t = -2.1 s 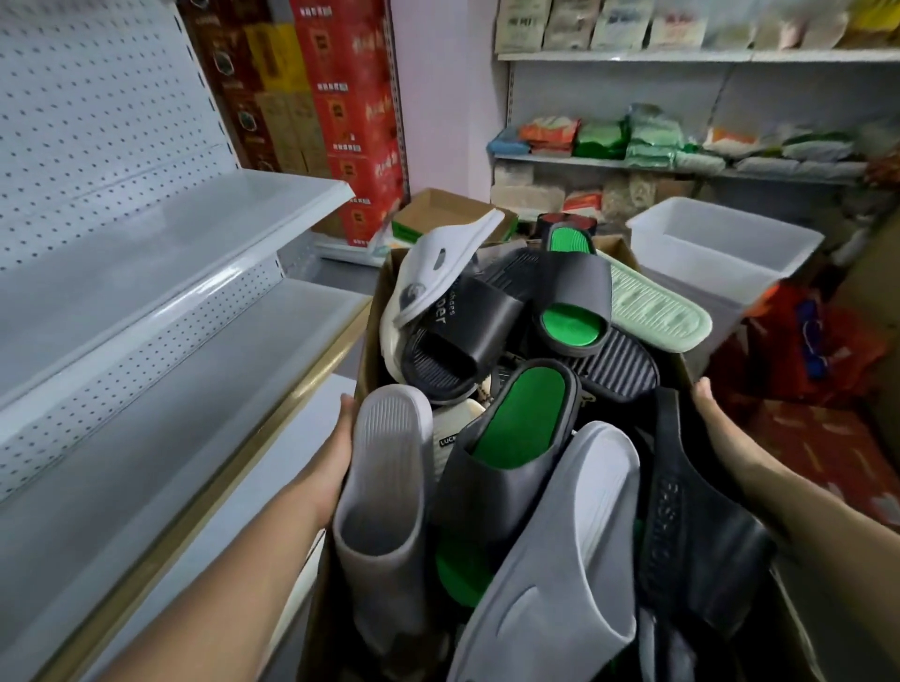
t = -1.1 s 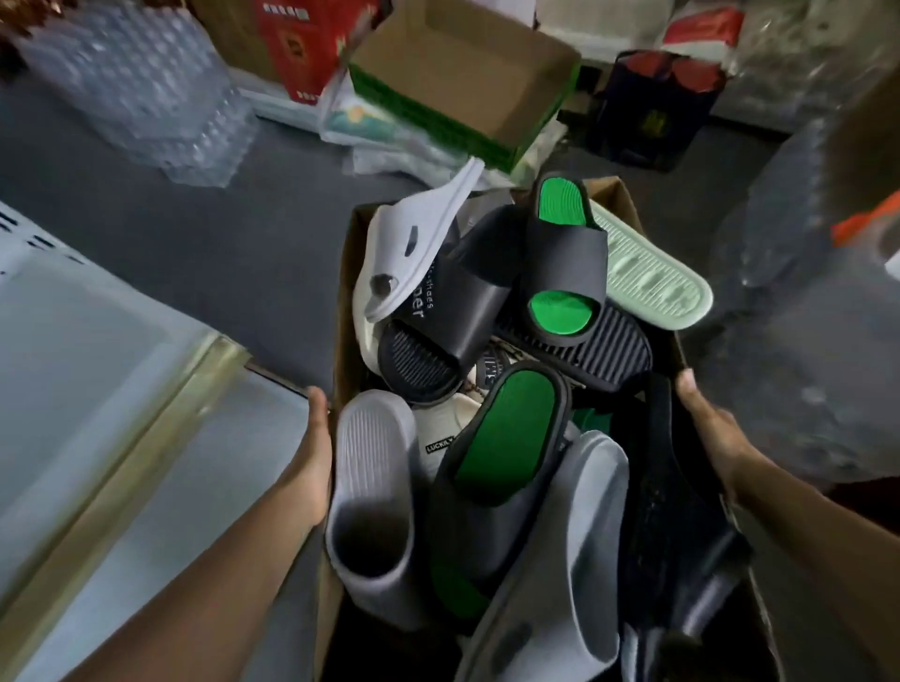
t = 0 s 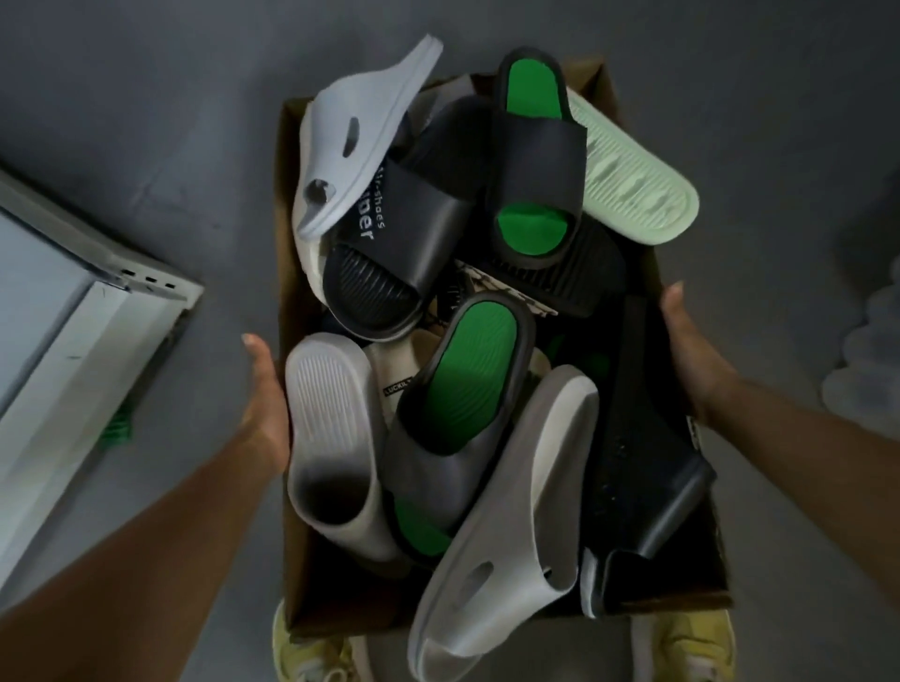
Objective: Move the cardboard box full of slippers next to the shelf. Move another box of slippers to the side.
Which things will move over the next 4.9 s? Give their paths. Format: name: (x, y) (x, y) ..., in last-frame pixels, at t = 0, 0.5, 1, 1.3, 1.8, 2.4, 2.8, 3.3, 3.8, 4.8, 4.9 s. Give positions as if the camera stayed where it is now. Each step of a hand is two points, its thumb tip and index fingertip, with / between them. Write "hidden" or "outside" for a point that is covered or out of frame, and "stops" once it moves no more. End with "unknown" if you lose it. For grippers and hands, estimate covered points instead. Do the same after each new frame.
left hand: (254, 337)/(331, 368) (215, 378)/(247, 400) unknown
right hand: (675, 271)/(635, 298) (769, 268)/(691, 332) unknown

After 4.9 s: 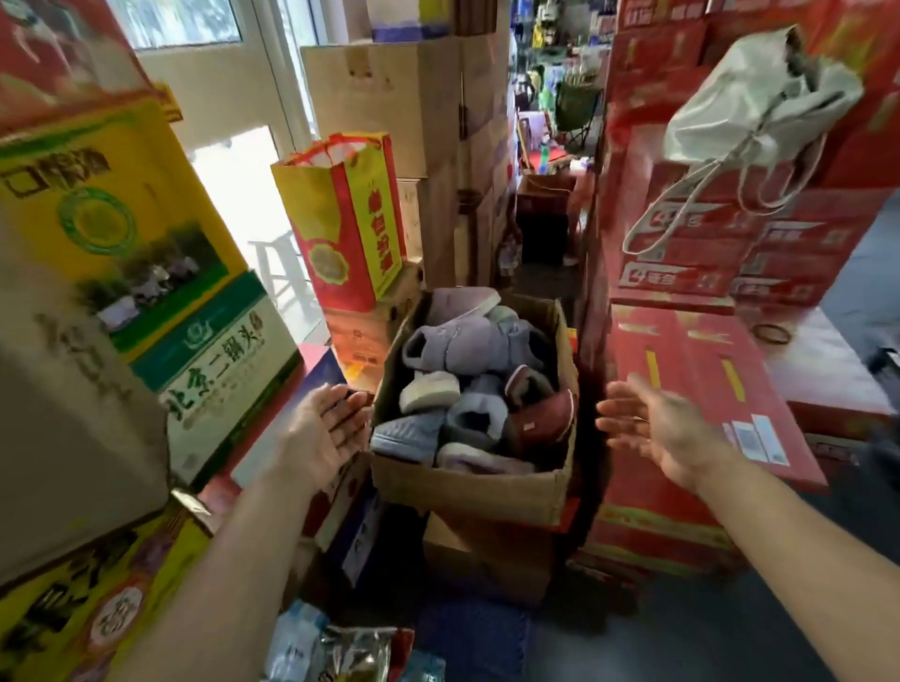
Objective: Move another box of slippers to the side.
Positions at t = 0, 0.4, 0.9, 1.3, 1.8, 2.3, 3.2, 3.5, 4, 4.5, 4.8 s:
cardboard box of plush slippers: (475, 408) (475, 408) (478, 406) (477, 404) (469, 395) (471, 432) outside hidden hidden hidden hidden
left hand: (335, 387)/(355, 392) (368, 355)/(373, 358) (394, 358)/(399, 360) (385, 347)/(387, 358) (364, 346)/(357, 368) (316, 396)/(316, 431) unknown
right hand: (630, 375)/(604, 393) (565, 340)/(565, 352) (563, 367)/(569, 378) (561, 357)/(567, 375) (557, 346)/(571, 362) (559, 342)/(578, 360) outside outside unknown

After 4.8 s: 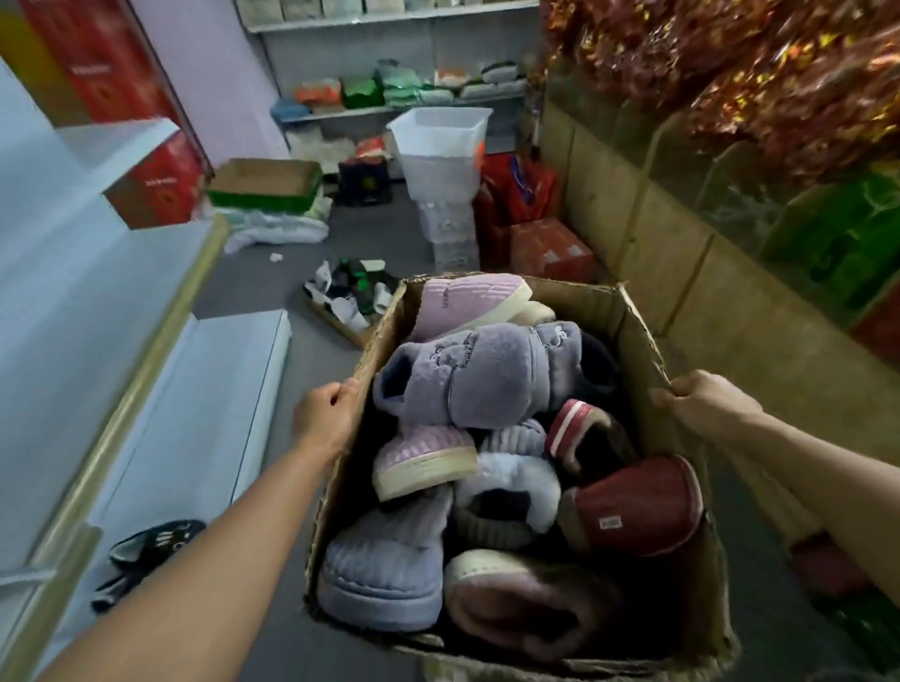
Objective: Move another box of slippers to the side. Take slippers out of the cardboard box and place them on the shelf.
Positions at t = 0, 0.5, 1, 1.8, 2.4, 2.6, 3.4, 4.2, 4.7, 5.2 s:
cardboard box of plush slippers: (513, 461) (455, 345) (450, 312) (458, 358) (464, 369) (467, 375) (464, 366) stops
left hand: (349, 381)/(338, 418) (338, 250)/(330, 266) (360, 235)/(356, 242) (391, 301)/(388, 305) (406, 316)/(403, 325) (406, 324)/(405, 329) (363, 272)/(367, 273) (324, 264)/(326, 265) (338, 280)/(342, 281) (339, 273)/(339, 278)
right hand: (649, 392)/(676, 421) (520, 249)/(537, 263) (486, 225)/(491, 235) (481, 295)/(484, 300) (492, 314)/(493, 317) (496, 322)/(497, 327) (428, 251)/(429, 261) (359, 264)/(358, 266) (363, 288)/(359, 287) (361, 275)/(358, 274)

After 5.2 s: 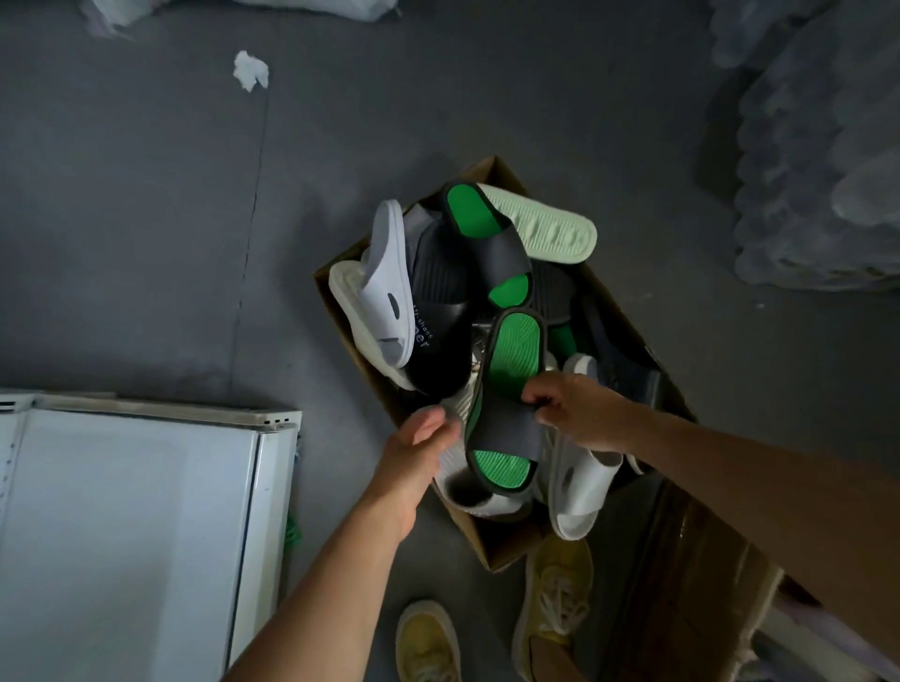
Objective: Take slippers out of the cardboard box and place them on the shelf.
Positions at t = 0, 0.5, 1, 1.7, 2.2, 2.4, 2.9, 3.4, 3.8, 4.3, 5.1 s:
black slide with green insole: (508, 401) (453, 333) (376, 283) (385, 282) (413, 262) (426, 261) (479, 327) (498, 310) (525, 321) (575, 364) hidden
black slide with green insole: (488, 245) (488, 245) (488, 245) (486, 244) (480, 210) (491, 206) (541, 270) (570, 241) (575, 240) (604, 216) hidden
left hand: (459, 424)/(449, 409) (477, 345)/(444, 336) (370, 273)/(369, 278) (379, 276)/(381, 277) (416, 268)/(410, 254) (433, 276)/(425, 256) (512, 340)/(483, 320) (566, 307)/(529, 302) (576, 288)/(434, 271) (615, 189)/(563, 228) unknown
right hand: (541, 411)/(532, 419) (486, 337)/(474, 336) (527, 297)/(532, 277) (515, 288)/(525, 289) (519, 300)/(525, 274) (540, 292)/(540, 265) (601, 335)/(604, 309) (645, 281)/(656, 255) (675, 237)/(672, 228) (703, 169)/(690, 157) unknown

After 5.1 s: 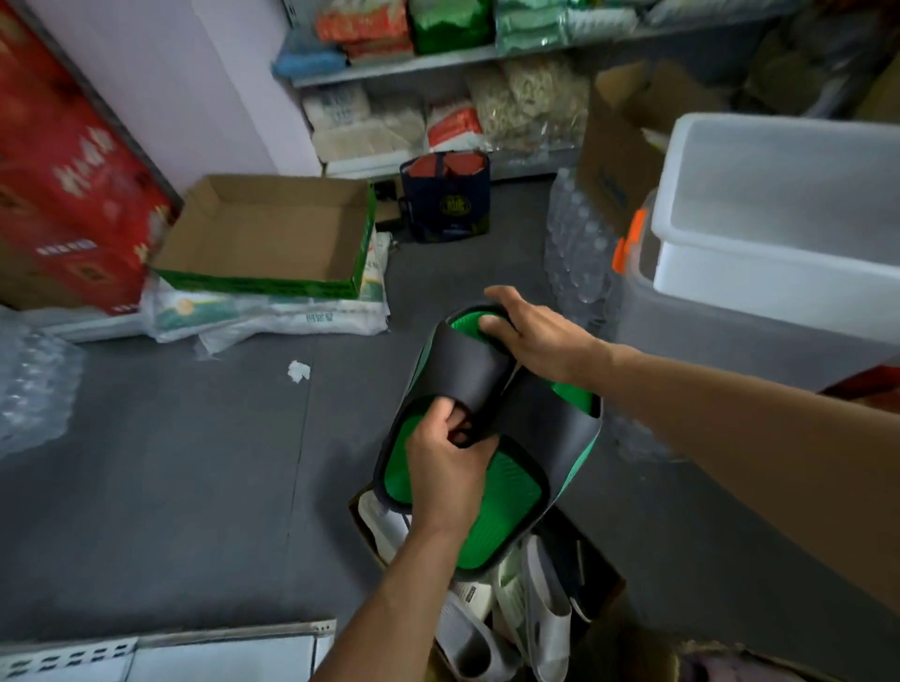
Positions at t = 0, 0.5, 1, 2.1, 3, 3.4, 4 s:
black slide with green insole: (527, 471) (487, 401) (324, 384) hidden hidden hidden hidden
black slide with green insole: (447, 394) (346, 358) outside hidden hidden hidden hidden
left hand: (498, 442)/(481, 431) (435, 375)/(392, 364) (273, 402)/(115, 371) unknown
right hand: (481, 317)/(488, 293) (495, 470)/(481, 361) (357, 467)/(343, 330) unknown

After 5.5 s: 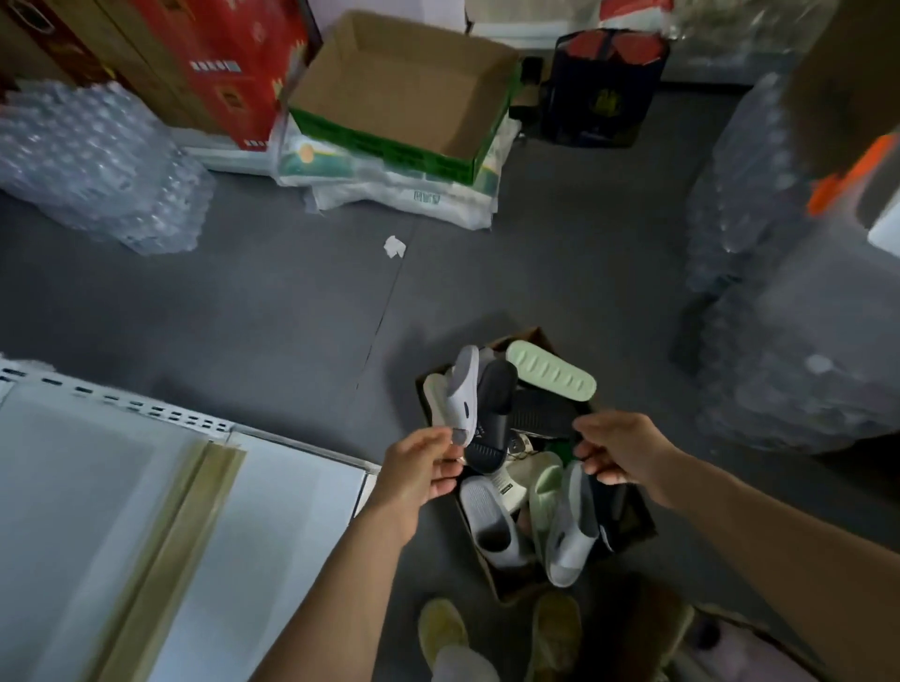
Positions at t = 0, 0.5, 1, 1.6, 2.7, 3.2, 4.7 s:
light gray slide with side cutout: (463, 394) (463, 394) (463, 393) (448, 417) (474, 524) (497, 529) (519, 521)
light gray slide with side cutout: (571, 523) (571, 523) (571, 523) (571, 523) (571, 523) (571, 523) (555, 473)
left hand: (444, 437)/(456, 433) (437, 433)/(443, 431) (433, 436)/(434, 431) (452, 423)/(446, 422) (485, 530)/(470, 521) (503, 537)/(495, 525) (491, 488)/(492, 478)
right hand: (585, 428)/(576, 431) (501, 438)/(501, 432) (463, 434)/(465, 434) (468, 464)/(465, 464) (587, 559)/(592, 565) (594, 557)/(608, 536) (544, 483)/(538, 484)

